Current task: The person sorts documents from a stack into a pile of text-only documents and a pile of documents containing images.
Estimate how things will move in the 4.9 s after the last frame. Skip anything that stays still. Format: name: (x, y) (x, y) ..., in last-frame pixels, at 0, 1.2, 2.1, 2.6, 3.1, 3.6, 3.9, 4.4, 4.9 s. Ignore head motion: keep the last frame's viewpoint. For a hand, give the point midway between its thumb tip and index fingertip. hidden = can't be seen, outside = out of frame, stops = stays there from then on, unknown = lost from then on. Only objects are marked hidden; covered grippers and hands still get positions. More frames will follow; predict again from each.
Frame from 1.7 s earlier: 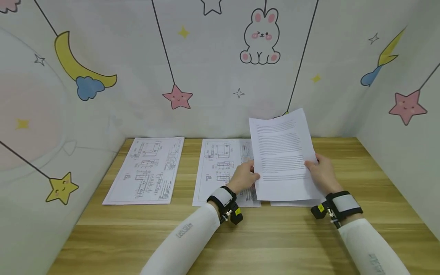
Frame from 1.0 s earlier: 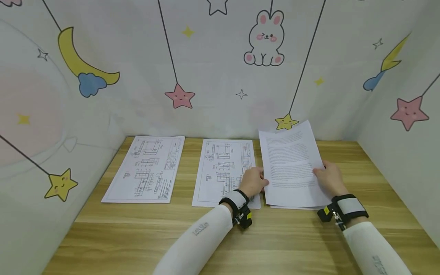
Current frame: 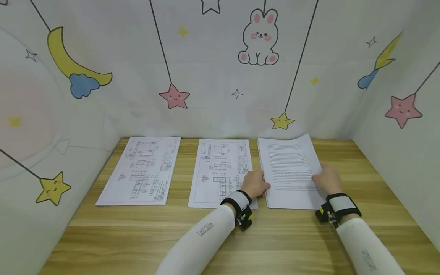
left hand: (262, 185) (258, 172) (215, 162) (197, 161) (173, 161) (148, 163) (136, 166) (128, 174) (129, 177)
right hand: (312, 171) (302, 170) (262, 165) (250, 165) (237, 164) (226, 166) (218, 170) (209, 175) unknown

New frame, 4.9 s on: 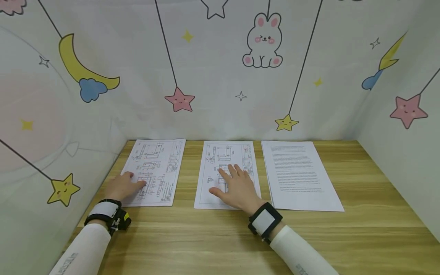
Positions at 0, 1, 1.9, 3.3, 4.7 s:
technical drawing sheet: (149, 171) (151, 171) (152, 170) (163, 162) (214, 154)
left hand: (136, 179) (139, 178) (137, 177) (147, 164) (197, 160)

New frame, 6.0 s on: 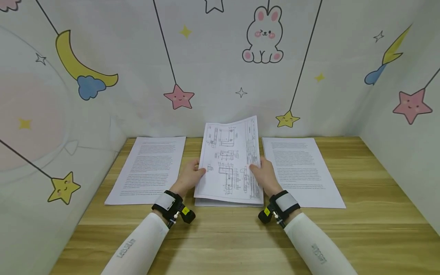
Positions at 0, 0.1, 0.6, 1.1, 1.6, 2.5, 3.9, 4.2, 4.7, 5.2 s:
left hand: (202, 164) (202, 165) (203, 170) (203, 175) (201, 173) (195, 169) (140, 168) (137, 171) (141, 173) (144, 174)
right hand: (247, 161) (247, 162) (245, 166) (246, 169) (245, 170) (245, 171) (216, 170) (211, 172) (209, 174) (205, 177)

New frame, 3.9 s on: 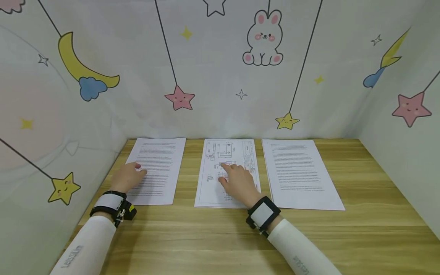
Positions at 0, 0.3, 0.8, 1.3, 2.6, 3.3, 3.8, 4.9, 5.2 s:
printed text sheet: (150, 170) (150, 170) (150, 170) (153, 170) (160, 171) (161, 170) (164, 169) (180, 160) (196, 156)
left hand: (140, 169) (137, 172) (141, 174) (145, 175) (144, 174) (141, 172) (146, 170) (166, 157) (180, 153)
right hand: (216, 171) (211, 173) (209, 175) (205, 178) (175, 202) (174, 204) (174, 204) (207, 156) (222, 153)

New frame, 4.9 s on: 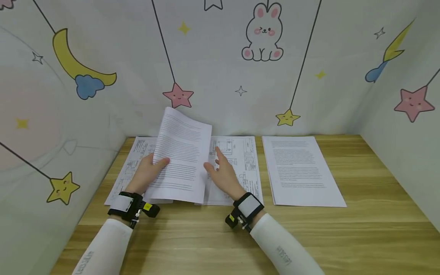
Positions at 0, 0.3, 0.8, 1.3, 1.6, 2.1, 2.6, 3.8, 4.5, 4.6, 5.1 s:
printed text sheet: (179, 158) (196, 154) (213, 150) (224, 152) (232, 152) (247, 150) (268, 152) (296, 165) (296, 169) (296, 169) (300, 170)
left hand: (165, 155) (180, 152) (196, 150) (207, 154) (210, 154) (218, 157) (234, 158) (264, 171) (265, 180) (265, 179) (252, 164)
right hand: (207, 154) (221, 151) (229, 151) (235, 157) (245, 154) (265, 152) (284, 153) (315, 163) (316, 168) (316, 169) (298, 166)

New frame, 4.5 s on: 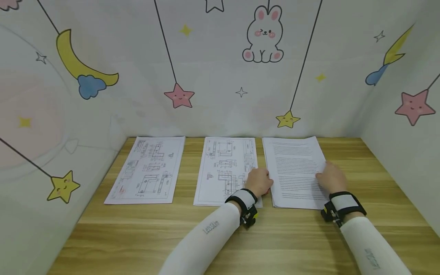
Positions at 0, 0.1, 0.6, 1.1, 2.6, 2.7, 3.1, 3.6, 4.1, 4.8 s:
technical drawing sheet: (149, 169) (149, 169) (149, 169) (149, 169) (149, 169) (149, 169) (149, 169) (152, 169) (162, 170) (162, 170)
left hand: (265, 181) (265, 181) (251, 166) (217, 153) (144, 167) (141, 169) (139, 171) (142, 173) (150, 173) (147, 168)
right hand: (316, 170) (316, 171) (298, 168) (275, 161) (213, 170) unknown

